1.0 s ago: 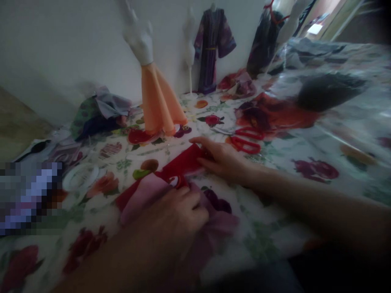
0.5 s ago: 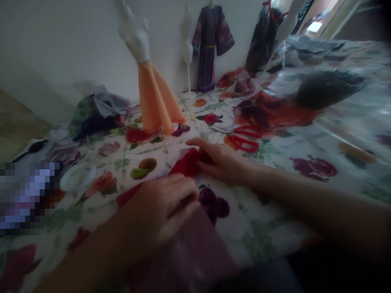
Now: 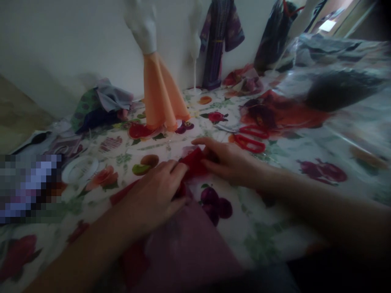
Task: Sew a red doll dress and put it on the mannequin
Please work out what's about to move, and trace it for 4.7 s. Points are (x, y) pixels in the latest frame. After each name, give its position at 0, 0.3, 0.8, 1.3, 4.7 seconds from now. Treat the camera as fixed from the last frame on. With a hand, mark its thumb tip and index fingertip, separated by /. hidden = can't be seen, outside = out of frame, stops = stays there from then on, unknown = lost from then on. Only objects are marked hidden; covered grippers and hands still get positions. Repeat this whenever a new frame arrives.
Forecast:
red fabric with pink reverse side: (178, 216) (180, 217) (180, 214) (184, 216) (169, 205)
left hand: (188, 195)/(188, 181) (187, 195)/(188, 183) (184, 194)/(184, 187) (187, 193)/(195, 183) (170, 165)/(172, 171)
right hand: (204, 161)/(192, 144) (206, 156)/(195, 144) (211, 161)/(202, 164) (215, 161)/(212, 166) unknown

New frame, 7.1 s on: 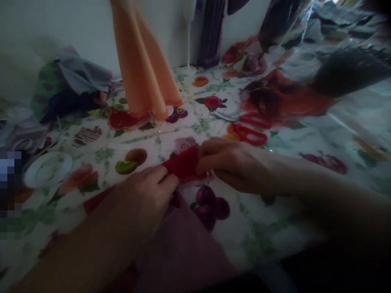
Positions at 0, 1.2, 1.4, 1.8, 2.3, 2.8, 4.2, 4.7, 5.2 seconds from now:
red fabric with pink reverse side: (174, 213) (174, 213) (177, 216) (181, 220) stops
left hand: (163, 194)/(170, 199) (162, 188)/(164, 198) (166, 187)/(173, 195) (179, 187)/(186, 187) (176, 187)/(184, 190) (175, 187)/(180, 194) (181, 188)/(187, 188) (180, 187)/(188, 186) (183, 186)/(188, 187)
right hand: (215, 166)/(203, 178) (215, 169)/(215, 178) (215, 170)/(214, 177) (218, 167)/(217, 173) (218, 170)/(214, 181) (216, 181)/(207, 176) (216, 179)/(207, 180) (214, 178)/(208, 177) (215, 177)/(207, 175)

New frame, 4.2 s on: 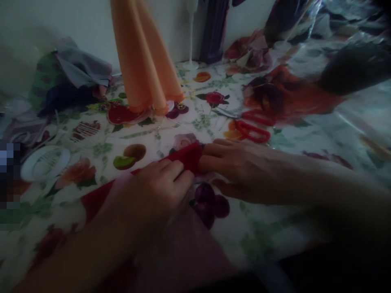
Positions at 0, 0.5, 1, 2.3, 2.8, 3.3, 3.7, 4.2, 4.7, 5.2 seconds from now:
left hand: (180, 185)/(186, 185) (179, 184)/(188, 183) (182, 182)/(188, 184) (191, 183)/(187, 186) (188, 178)/(189, 183) (191, 176)/(186, 183) stops
right hand: (217, 176)/(206, 177) (214, 175)/(208, 174) (215, 174)/(207, 172) (213, 171)/(210, 174) (208, 174)/(210, 173) (206, 170)/(209, 172) (203, 170)/(207, 171) (210, 160)/(215, 161) (217, 174)/(218, 172) (223, 145)/(217, 147)

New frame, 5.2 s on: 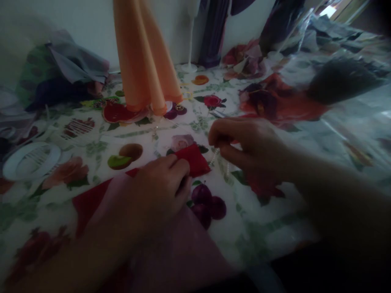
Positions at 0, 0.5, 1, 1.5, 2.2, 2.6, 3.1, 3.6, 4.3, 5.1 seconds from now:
red fabric with pink reverse side: (173, 221) (174, 222) (174, 220) (174, 219) (173, 220) (174, 220) (178, 222) (181, 218) (183, 222) (180, 227)
left hand: (186, 176)/(183, 183) (186, 180)/(183, 186) (184, 181)/(182, 189) (183, 175)/(183, 183) (185, 180)/(184, 185) (185, 181)/(185, 187) (182, 187)/(183, 191) unknown
right hand: (220, 147)/(215, 149) (212, 161)/(201, 164) (213, 166)/(211, 174) (213, 172)/(212, 175) (206, 172)/(207, 174) (216, 168)/(196, 173) (216, 167)/(197, 175) (216, 167)/(199, 175) (214, 165)/(203, 175) (217, 166)/(201, 176)

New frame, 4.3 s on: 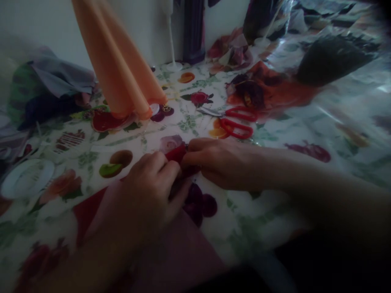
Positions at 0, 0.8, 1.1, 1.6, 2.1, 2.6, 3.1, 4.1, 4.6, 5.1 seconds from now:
left hand: (183, 178)/(174, 182) (182, 180)/(182, 187) (188, 177)/(182, 181) (189, 180)/(190, 184) (185, 182)/(183, 182) (179, 181)/(178, 187) stops
right hand: (201, 164)/(191, 175) (204, 165)/(189, 176) (202, 165)/(193, 177) (203, 166)/(191, 178) (203, 166)/(189, 178) (203, 168)/(187, 178) (199, 176)/(183, 179) (203, 177)/(187, 175) (203, 176)/(196, 174) (198, 172)/(195, 175)

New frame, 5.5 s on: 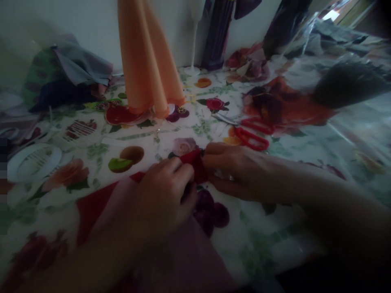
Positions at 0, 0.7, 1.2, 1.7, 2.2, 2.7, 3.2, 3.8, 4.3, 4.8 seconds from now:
left hand: (191, 184)/(188, 190) (189, 184)/(187, 191) (190, 183)/(188, 190) (189, 191)/(186, 199) (188, 191)/(187, 198) (188, 191)/(186, 198) (193, 186)/(188, 197) (197, 183)/(188, 195) stops
right hand: (214, 179)/(211, 182) (210, 177)/(214, 180) (214, 165)/(212, 164) (220, 172)/(215, 176) (223, 179)/(219, 189) (222, 190)/(221, 192) (222, 189)/(223, 191) (218, 190)/(216, 198) (219, 195)/(216, 200) (213, 190)/(214, 196)

